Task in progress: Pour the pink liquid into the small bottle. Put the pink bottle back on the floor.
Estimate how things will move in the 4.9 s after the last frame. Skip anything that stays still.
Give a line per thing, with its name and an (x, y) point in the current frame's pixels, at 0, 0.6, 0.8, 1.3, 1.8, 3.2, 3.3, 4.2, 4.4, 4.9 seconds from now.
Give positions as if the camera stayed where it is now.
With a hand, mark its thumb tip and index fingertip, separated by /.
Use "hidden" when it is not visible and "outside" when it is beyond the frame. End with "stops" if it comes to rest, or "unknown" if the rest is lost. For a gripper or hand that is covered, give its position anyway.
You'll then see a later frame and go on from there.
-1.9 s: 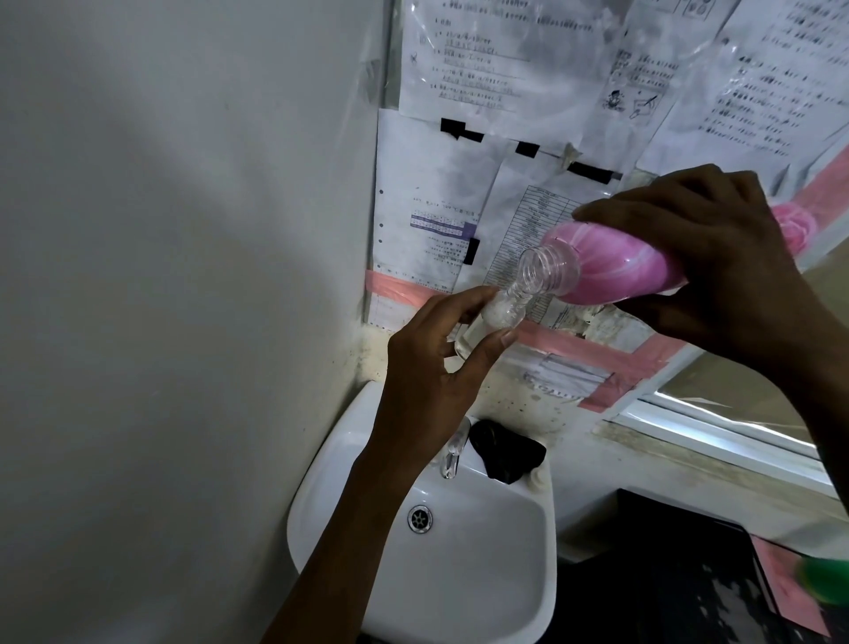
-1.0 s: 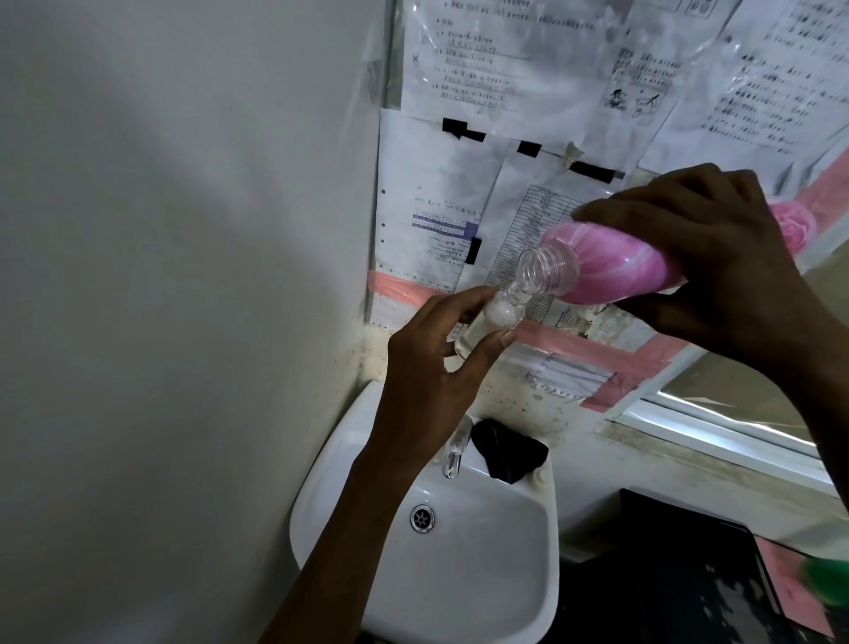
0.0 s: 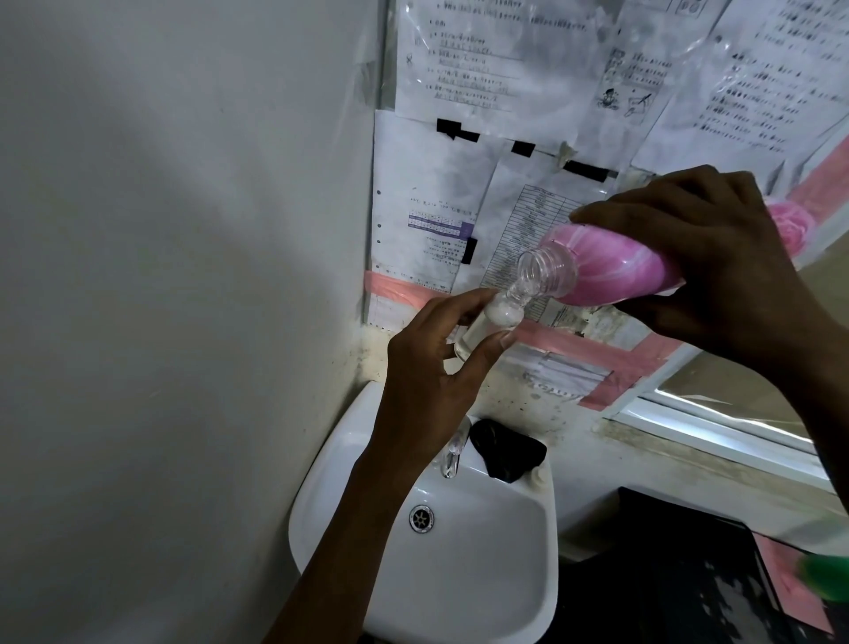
pink detergent bottle: (651, 259) (649, 258) (650, 260) (648, 266) (620, 303) (572, 386) (571, 391) (441, 376) (429, 391) (430, 389)
small clear bottle: (492, 324) (490, 323) (491, 323) (491, 326) (491, 338) (456, 352) (452, 349) (381, 354) stops
left hand: (506, 330)/(488, 287) (505, 330)/(488, 287) (505, 330)/(488, 285) (506, 335)/(490, 290) (504, 347)/(488, 301) (467, 363)/(457, 325) (462, 360)/(451, 325) (392, 368)/(379, 333) (385, 370)/(375, 337) (385, 372)/(375, 340)
right hand: (598, 292)/(586, 217) (595, 292)/(585, 216) (596, 293)/(584, 217) (599, 298)/(586, 221) (576, 336)/(580, 258) (540, 406)/(574, 336) (539, 409)/(574, 343) (428, 386)/(456, 351) (419, 401)/(439, 363) (427, 402)/(442, 363)

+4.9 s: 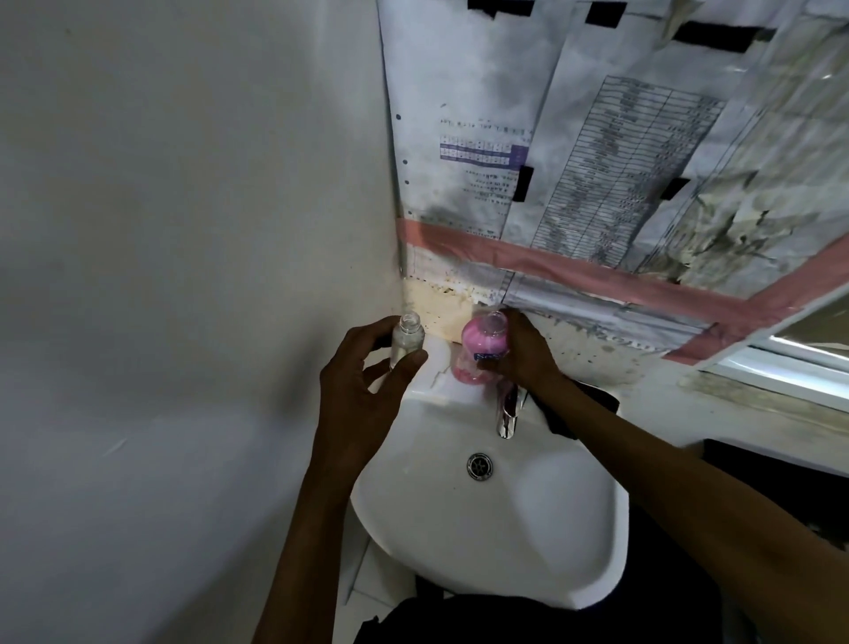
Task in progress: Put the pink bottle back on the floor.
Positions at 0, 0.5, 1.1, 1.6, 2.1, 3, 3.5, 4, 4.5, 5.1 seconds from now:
small clear bottle: (407, 341) (396, 344) (401, 372) (399, 390) (397, 384) (410, 394) (414, 392) (420, 403) (417, 396) (417, 392)
white spray top with tube: (436, 376) (436, 376) (436, 376) (424, 375) (423, 363) (425, 340) (403, 385) (423, 404) (407, 399) (414, 380)
left hand: (420, 356)/(404, 319) (411, 357)/(395, 325) (414, 387)/(400, 353) (411, 403)/(396, 374) (410, 394)/(395, 364) (426, 398)/(415, 372) (432, 390)/(422, 362) (445, 393)/(436, 360) (432, 392)/(420, 359) (430, 392)/(418, 359)
right hand: (478, 364)/(494, 319) (497, 373)/(533, 346) (449, 401)/(442, 386) (439, 397)/(430, 372) (426, 369)/(423, 357) (447, 307)/(435, 297) (426, 352)/(417, 339) (430, 372)/(451, 369) (447, 387)/(442, 363) (450, 382)/(450, 362)

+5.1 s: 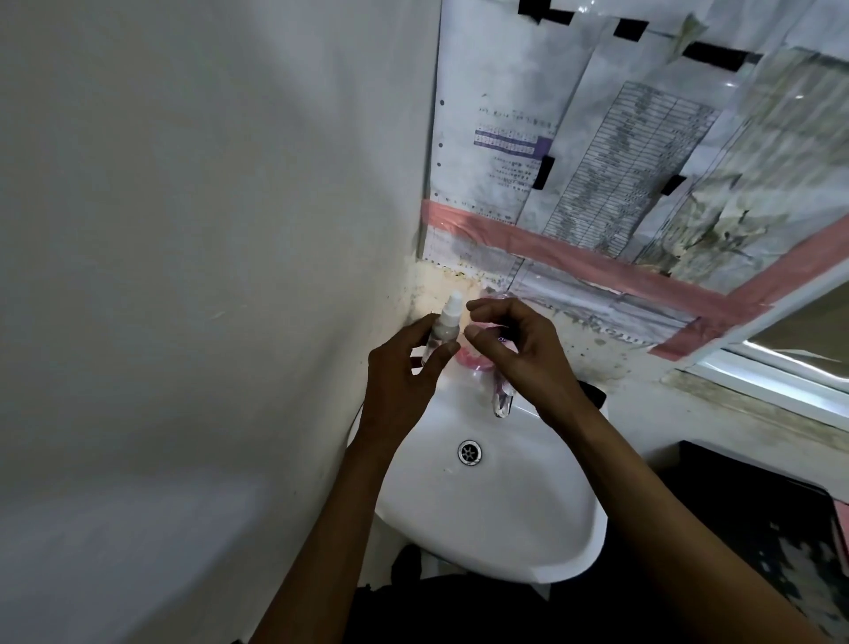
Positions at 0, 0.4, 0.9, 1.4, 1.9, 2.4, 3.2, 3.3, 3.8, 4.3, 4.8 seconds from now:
small clear bottle: (442, 337) (437, 332) (464, 338) (473, 346) (444, 366) (422, 366) (432, 347) (430, 344) (438, 343) stops
white spray top with tube: (454, 305) (447, 301) (476, 310) (483, 320) (456, 343) (427, 357) (438, 339) stops
left hand: (450, 342)/(441, 315) (449, 333)/(442, 313) (475, 343)/(469, 310) (487, 349)/(480, 327) (463, 365)/(451, 349) (436, 371)/(424, 356) (442, 352)/(432, 335) (440, 354)/(427, 333) (450, 390)/(443, 400) (536, 392)/(535, 393) (543, 411)/(546, 403)
right hand: (471, 332)/(471, 316) (465, 338)/(457, 318) (480, 322)/(471, 324) (481, 334)/(483, 329) (470, 346)/(466, 331) (469, 384)/(461, 383) (481, 399)/(476, 397) (484, 400)/(479, 398) (539, 422)/(539, 420) (600, 436)/(609, 426) (590, 428)/(605, 418)

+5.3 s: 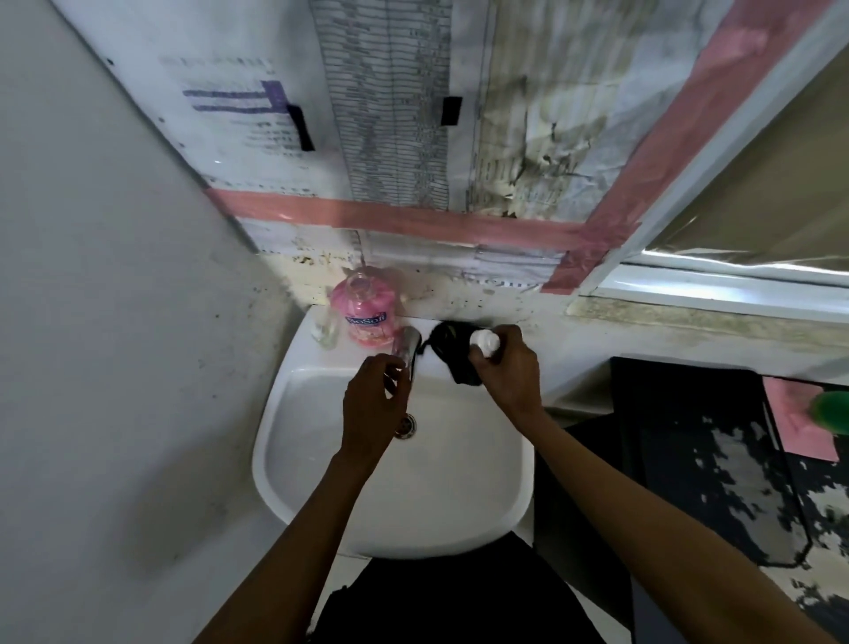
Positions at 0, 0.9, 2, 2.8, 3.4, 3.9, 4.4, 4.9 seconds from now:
pink detergent bottle: (367, 309) (368, 311) (366, 315) (366, 310) (369, 313) (370, 306) (382, 324) (466, 423)
white screw cap: (486, 343) (367, 276) (364, 279) (370, 276) (365, 276) (371, 279) (383, 264) (492, 369)
left hand: (405, 375)/(401, 369) (356, 307)/(336, 281) (351, 306)/(338, 284) (370, 320)/(344, 288) (366, 319)/(341, 289) (369, 324)/(346, 283) (386, 345)/(357, 286) (474, 454)/(462, 382)
right hand: (475, 349)/(494, 340) (364, 301)/(352, 266) (368, 295)/(343, 274) (360, 296)/(361, 278) (335, 286)/(365, 262) (355, 313)/(365, 277) (344, 303)/(376, 270) (447, 433)/(483, 376)

